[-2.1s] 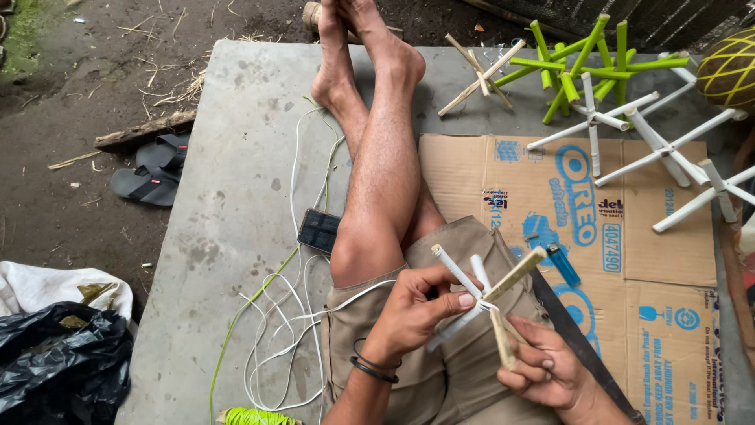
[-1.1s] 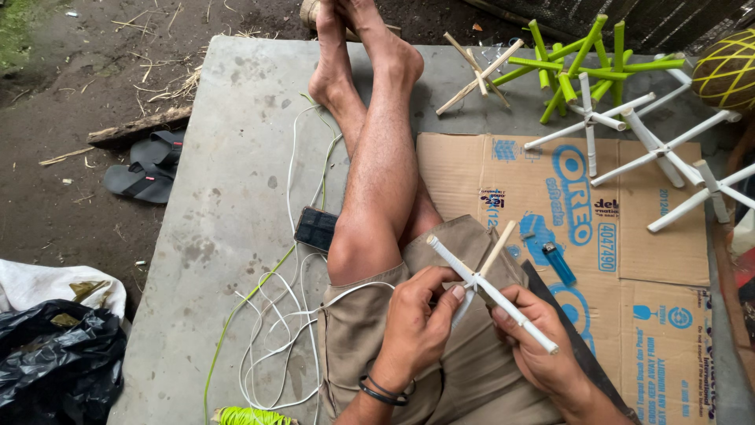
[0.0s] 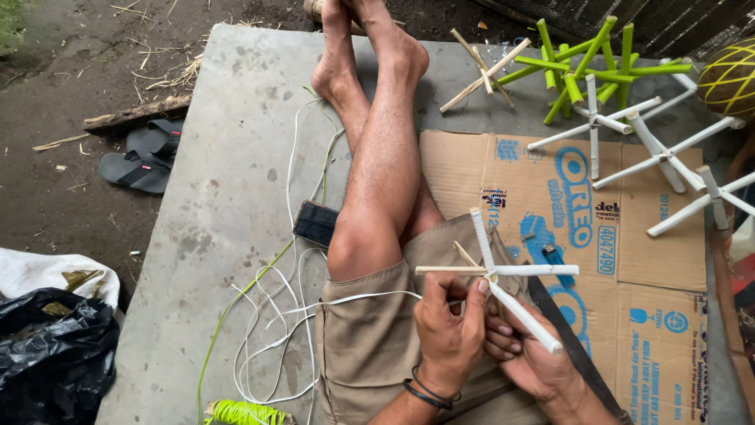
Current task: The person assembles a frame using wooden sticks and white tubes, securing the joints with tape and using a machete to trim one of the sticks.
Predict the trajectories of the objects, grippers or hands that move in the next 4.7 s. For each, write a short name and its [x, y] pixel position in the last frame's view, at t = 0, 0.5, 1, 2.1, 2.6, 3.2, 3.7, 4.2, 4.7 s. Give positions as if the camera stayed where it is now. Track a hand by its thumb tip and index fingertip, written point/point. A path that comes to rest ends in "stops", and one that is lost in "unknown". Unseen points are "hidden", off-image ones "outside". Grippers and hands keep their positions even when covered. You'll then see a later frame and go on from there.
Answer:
wooden stick frame partly wrapped in white: [491, 273] [493, 277] [492, 274] [486, 272] [484, 278] [490, 288] [517, 333] [529, 354] [524, 351]
left hand: [482, 281]/[464, 288] [479, 286]/[462, 300] [476, 288]/[458, 303] [475, 279]/[468, 281] [472, 278]/[471, 279] [483, 288]/[473, 290] [504, 345]/[503, 336] [524, 373]/[518, 362] [507, 359]/[505, 354]
right hand: [512, 302]/[493, 308] [514, 305]/[499, 312] [514, 299]/[502, 310] [512, 313]/[517, 316] [518, 301]/[515, 321] [539, 302]/[535, 281] [527, 306]/[486, 273] [560, 336]/[553, 335] [549, 344]/[523, 333]

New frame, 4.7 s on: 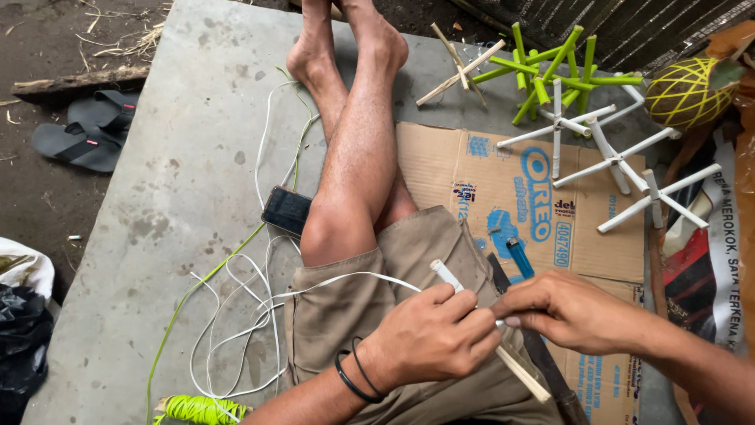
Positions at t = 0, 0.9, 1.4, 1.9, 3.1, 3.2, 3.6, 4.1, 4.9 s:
wooden stick frame partly wrapped in white: [491, 331] [486, 357] [487, 344] [484, 314] [485, 243] [481, 244] [487, 246] [488, 245] [494, 250]
left hand: [478, 338]/[476, 334] [469, 342]/[461, 333] [479, 339]/[471, 338] [474, 310]/[467, 304] [464, 244]/[441, 241] [460, 243]/[438, 240] [467, 235]/[444, 240] [472, 243]/[450, 247] [468, 250]/[447, 253]
right hand: [511, 323]/[488, 315] [508, 354]/[495, 354] [511, 352]/[518, 342] [505, 310]/[491, 288] [493, 276]/[494, 269] [498, 278]/[496, 273] [504, 282]/[489, 271] [509, 277]/[499, 270] [511, 291]/[501, 277]

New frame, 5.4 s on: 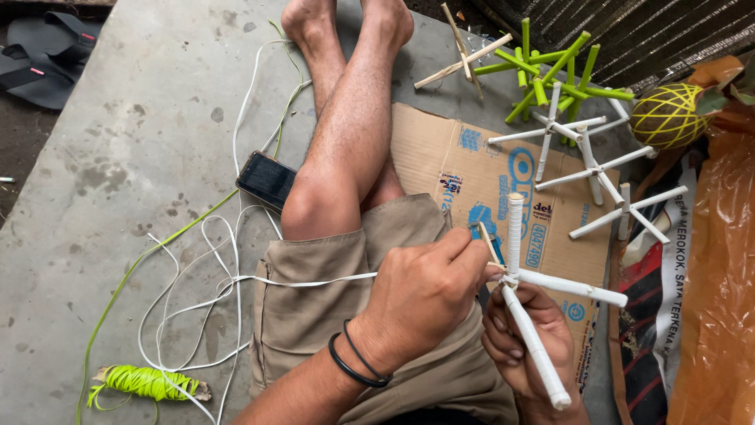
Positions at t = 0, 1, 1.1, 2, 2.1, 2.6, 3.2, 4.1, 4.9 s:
wooden stick frame partly wrapped in white: [512, 276] [508, 308] [510, 311] [528, 306] [529, 303] [536, 304] [535, 295] [527, 284] [441, 279]
left hand: [500, 269]/[473, 268] [498, 287]/[476, 273] [502, 288]/[477, 274] [505, 301]/[502, 287] [503, 298]/[496, 295] [510, 301]/[499, 302] [512, 293]/[503, 298] [504, 290]/[489, 278] [434, 286]/[435, 263]
right hand: [513, 315]/[503, 296] [525, 325]/[503, 313] [526, 326]/[507, 314] [539, 331]/[514, 329] [539, 329]/[515, 327] [551, 321]/[518, 314] [545, 320]/[521, 329] [540, 309]/[516, 326] [454, 303]/[445, 306]

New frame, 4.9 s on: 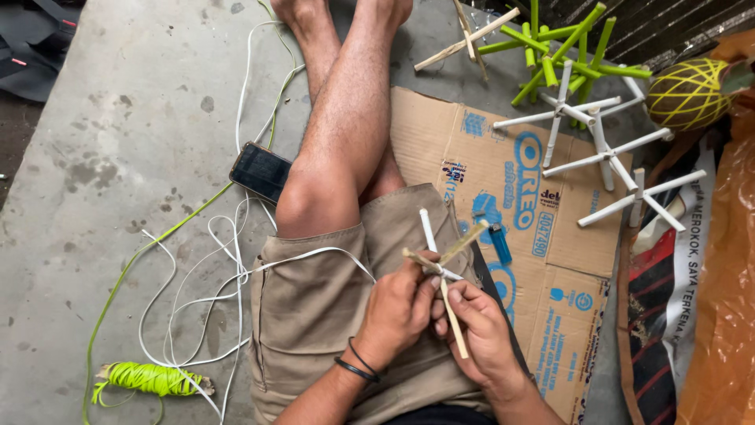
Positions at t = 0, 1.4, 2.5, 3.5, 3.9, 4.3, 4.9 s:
wooden stick frame partly wrapped in white: [440, 269] [444, 277] [451, 290] [465, 284] [462, 291] [455, 285] [459, 292]
left hand: [433, 278]/[434, 255] [434, 285]/[438, 273] [438, 287]/[442, 266] [452, 285]/[449, 273] [454, 291]/[451, 286] [450, 292]/[449, 280] [454, 298]/[444, 286]
right hand: [454, 292]/[445, 296] [454, 292]/[451, 284] [458, 307]/[461, 299] [477, 307]/[458, 306] [484, 310]/[462, 320] [479, 308]/[457, 316] [475, 323]/[470, 312]

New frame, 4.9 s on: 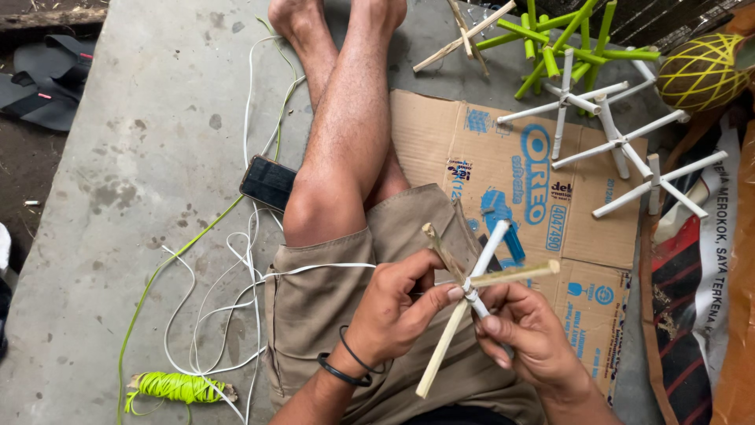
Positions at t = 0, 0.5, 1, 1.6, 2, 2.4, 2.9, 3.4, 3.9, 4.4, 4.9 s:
wooden stick frame partly wrapped in white: [468, 287] [464, 273] [469, 276] [460, 273] [461, 262] [527, 236] [551, 203] [536, 244] [489, 314] [583, 413] outside
white plastic cord: [269, 275] [278, 278] [286, 276] [280, 281] [278, 283] [290, 306] [302, 275] [326, 279] [301, 423] outside outside
left hand: [459, 291]/[450, 279] [458, 271]/[452, 258] [455, 273]/[455, 255] [442, 272]/[443, 254] [452, 262]/[451, 247] [508, 232]/[477, 235] [526, 198]/[514, 207] [516, 250]/[504, 249] [499, 334]/[486, 332] [554, 408]/[541, 400] outside
right hand: [488, 318]/[484, 307] [482, 295]/[496, 278] [494, 284]/[495, 281] [482, 288]/[476, 281] [481, 279]/[467, 283] [547, 273]/[551, 257] [571, 234]/[591, 222] [566, 279]/[580, 268] [515, 307]/[494, 307] outside outside

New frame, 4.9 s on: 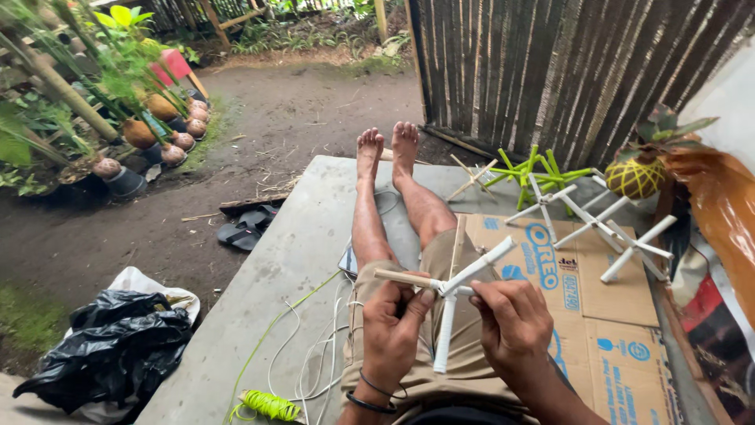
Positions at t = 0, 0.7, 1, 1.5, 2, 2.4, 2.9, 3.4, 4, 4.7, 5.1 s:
wooden stick frame partly wrapped in white: [447, 289] [465, 293] [463, 296] [453, 294] [460, 300] [455, 299] [442, 295] [432, 295] [413, 261] [411, 285] [411, 270]
white plastic cord: [330, 340] [347, 318] [331, 324] [332, 312] [337, 309] [335, 305] [335, 299] [334, 298] [334, 286] [336, 291] [334, 293]
left hand: [428, 293]/[428, 280] [453, 303]/[453, 289] [452, 302]/[454, 293] [438, 296]/[446, 284] [445, 301]/[450, 301] [440, 297]/[437, 303] [429, 285]/[429, 290] [420, 283]/[423, 288] [400, 258]/[407, 254] [396, 272]/[400, 264] [395, 268]/[398, 269]
right hand: [475, 295]/[476, 283] [498, 303]/[500, 294] [492, 307]/[494, 295] [480, 301]/[486, 296] [491, 314]/[482, 308] [481, 314]/[474, 322] [458, 323]/[461, 318] [453, 318]/[449, 325] [433, 273]/[435, 264] [428, 295]/[426, 301] [427, 279]/[427, 270]

